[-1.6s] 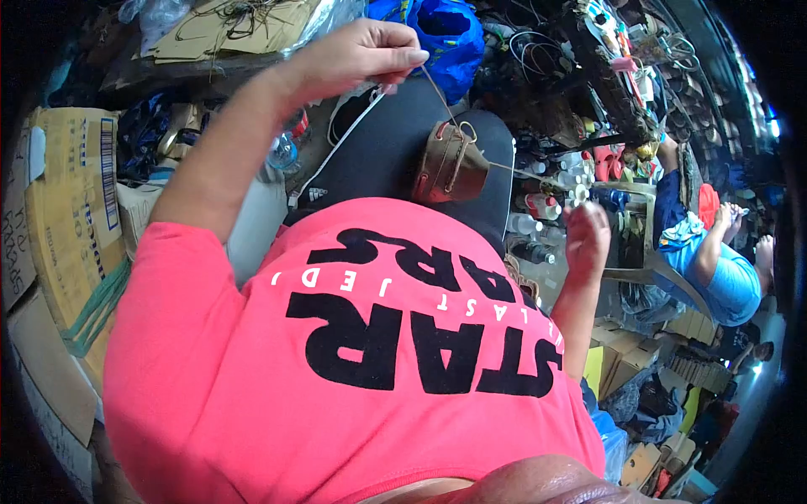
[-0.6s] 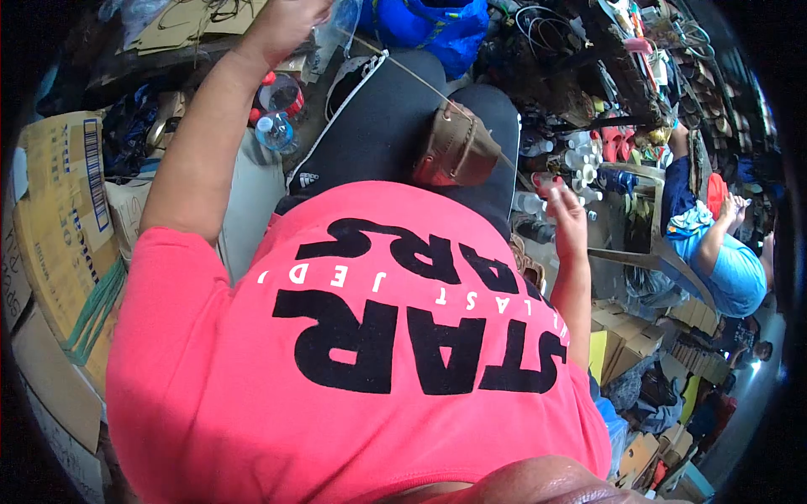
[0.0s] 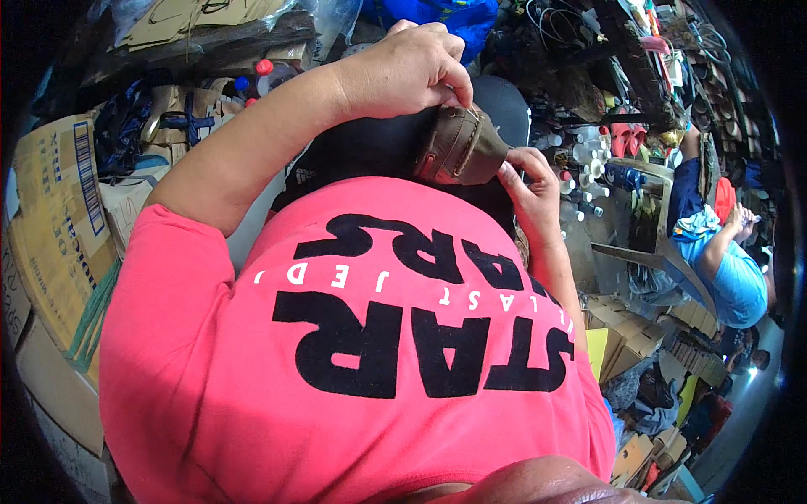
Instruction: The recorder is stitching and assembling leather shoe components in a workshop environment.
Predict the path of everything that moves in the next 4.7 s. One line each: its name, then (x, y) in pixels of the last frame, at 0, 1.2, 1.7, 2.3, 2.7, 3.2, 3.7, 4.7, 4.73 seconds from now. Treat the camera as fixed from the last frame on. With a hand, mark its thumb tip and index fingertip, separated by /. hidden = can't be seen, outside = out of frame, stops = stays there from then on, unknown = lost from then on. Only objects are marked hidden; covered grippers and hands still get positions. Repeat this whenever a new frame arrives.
brown stitched leather shoe upper: (462, 147) (462, 150) (474, 155) (478, 161) (478, 161) (478, 161) (478, 161) (416, 102) (416, 103)
needle with tan thread: (477, 116) (499, 139) (531, 152) (552, 182) (516, 175) (578, 183) (624, 146) (385, 6) (385, 7)
left hand: (450, 100)/(460, 100) (467, 147)/(483, 112) (464, 176)/(479, 120) (517, 158)/(487, 131) (615, 182)/(597, 179) (576, 180)/(565, 171) (638, 135)/(638, 140) unknown
right hand: (498, 166)/(498, 157) (489, 157)/(490, 145) (584, 185)/(578, 181) (617, 208)/(617, 189) (545, 183)/(539, 167) (634, 204)/(629, 191) (629, 155)/(631, 147) (452, 137)/(459, 148) (454, 142)/(459, 151)

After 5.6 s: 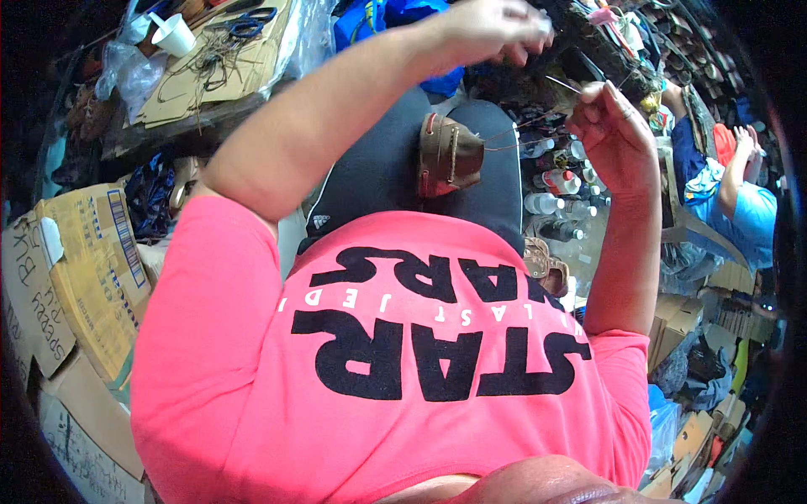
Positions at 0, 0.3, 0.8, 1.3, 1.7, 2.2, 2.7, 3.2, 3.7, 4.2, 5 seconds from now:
brown stitched leather shoe upper: (449, 155) (449, 155) (449, 155) (449, 155) (411, 144) (438, 168) stops
needle with tan thread: (565, 86) (559, 127) (546, 72) (404, 75) (376, 70) (520, 122) (540, 127) (498, 153) (498, 153) (498, 153) (502, 145)
blue-handled scissors: (242, 24) (242, 24) (242, 24) (242, 24) (242, 24) (242, 24) (242, 24) (242, 24) (258, 19) (332, 26) (560, 125)
left hand: (559, 43)/(556, 53) (537, 127)/(531, 129) (535, 41)/(546, 46) outside outside (582, 66)/(584, 55) (489, 148)/(483, 149) (365, 38)/(359, 29) (256, 33)/(251, 30) outside (509, 166)/(527, 151)
right hand: (614, 85)/(582, 90) (607, 106)/(603, 139) (586, 87)/(558, 72) (490, 130)/(471, 140) (444, 157)/(448, 169) (591, 99)/(551, 73) (631, 110)/(607, 96) (575, 141)/(576, 132) (553, 140)/(552, 129) (554, 130)/(548, 121) (572, 138)/(535, 121)

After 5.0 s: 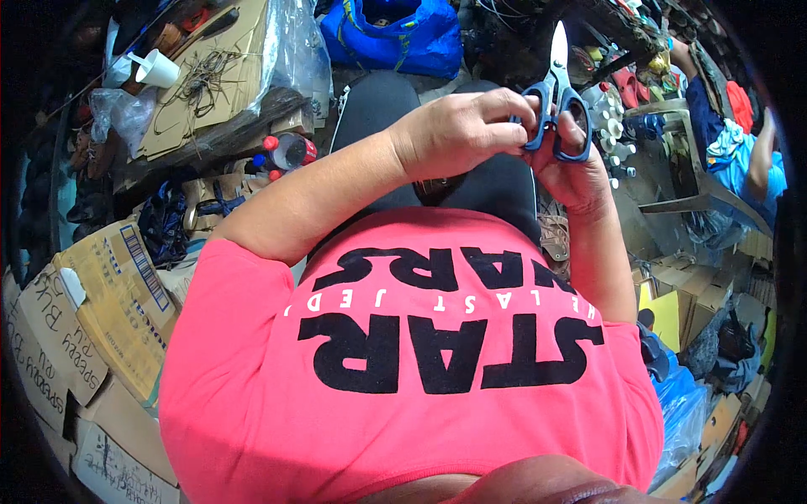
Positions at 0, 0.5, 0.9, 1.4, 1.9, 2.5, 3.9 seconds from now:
needle with tan thread: (505, 126) (506, 120) (507, 102) (517, 103) hidden hidden hidden
blue-handled scissors: (556, 101) (556, 202) (516, 183) (510, 177) (525, 169) (558, 127) (392, 31)
left hand: (508, 151)/(525, 133) (516, 111)/(502, 126) (531, 78)/(520, 97) (540, 86)/(528, 103) outside (185, 69)/(184, 65) (338, 27)/(339, 17)
right hand: (574, 113)/(532, 98) (548, 224)/(553, 201) (526, 227)/(535, 195) (510, 208)/(526, 189) (528, 201)/(542, 188) (567, 150)/(560, 148) (391, 68)/(392, 54)

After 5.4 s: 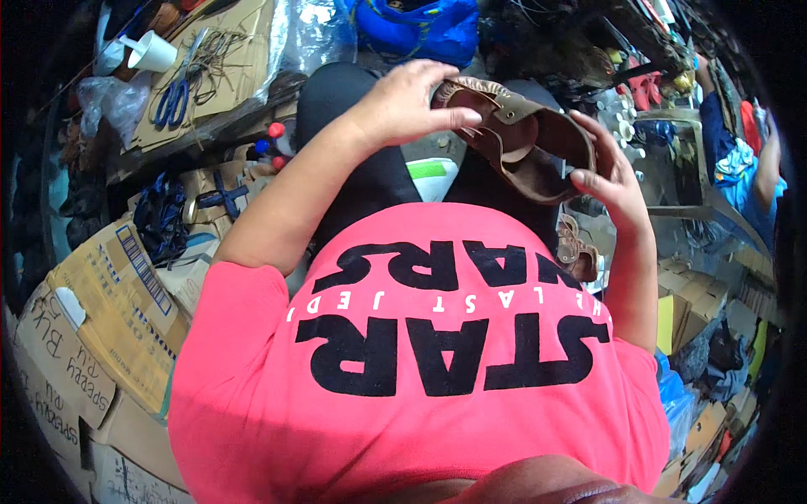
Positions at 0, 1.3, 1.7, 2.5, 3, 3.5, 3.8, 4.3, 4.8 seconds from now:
brown stitched leather shoe upper: (517, 136) (567, 196) (625, 224) (579, 273) (582, 267) (582, 267) (582, 267) (582, 267) hidden
left hand: (465, 116)/(452, 68) (531, 129)/(540, 100) (498, 101)/(509, 69) (461, 88)/(468, 69) (484, 79)/(497, 61) unknown
right hand: (573, 176)/(570, 116) (549, 147)/(549, 127) (648, 225)/(647, 213) (571, 287)/(587, 277) (589, 248)/(601, 230) (552, 244)/(561, 229) (562, 203)/(567, 195) (562, 181)/(565, 171) (520, 40)/(505, 15)

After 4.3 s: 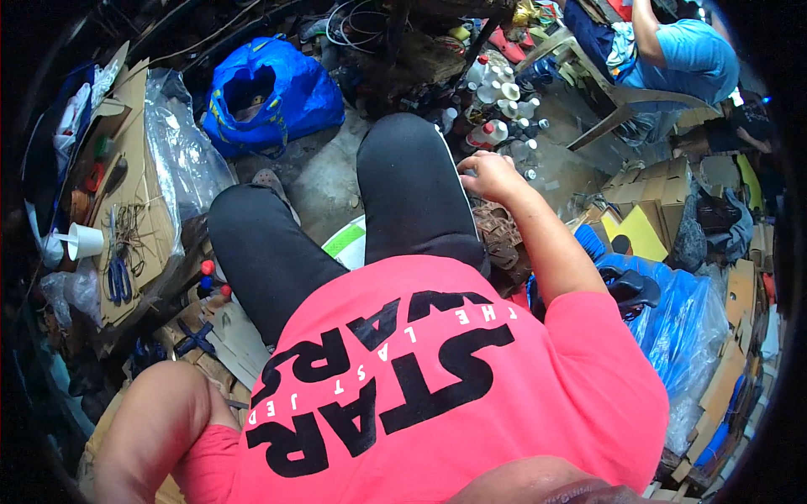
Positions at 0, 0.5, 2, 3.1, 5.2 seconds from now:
blue tote bag: (270, 96) (270, 96) (286, 126) (273, 108) (236, 102)
brown leather upper with tan laces: hidden hidden hidden (259, 106) (341, 145)
dark brown leather piece: hidden hidden hidden (249, 126) (309, 170)
left hand: outside (275, 433)/(323, 394) (289, 133)/(291, 127) (256, 102)/(256, 86) unknown
right hand: (460, 182)/(461, 170) (351, 85)/(328, 71) (328, 132)/(316, 131) (340, 79)/(335, 70) (324, 104)/(362, 73)

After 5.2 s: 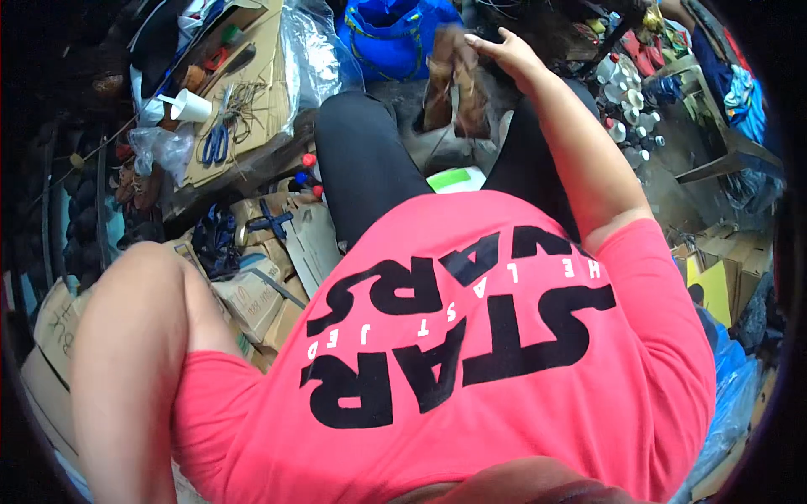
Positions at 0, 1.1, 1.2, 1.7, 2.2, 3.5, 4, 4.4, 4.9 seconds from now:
brown leather upper with tan laces: (470, 86) (470, 117) (470, 117) (466, 110) (459, 62) (404, 49) (400, 25) (469, 76) (483, 96)
dark brown leather piece: (436, 96) (413, 96) (413, 96) (413, 96) hidden hidden hidden hidden hidden
right hand: (464, 42)/(501, 30) (498, 102)/(502, 106) (497, 120)/(502, 121) (474, 113)/(484, 119) (497, 122)/(498, 124) (742, 94)/(738, 88) unknown

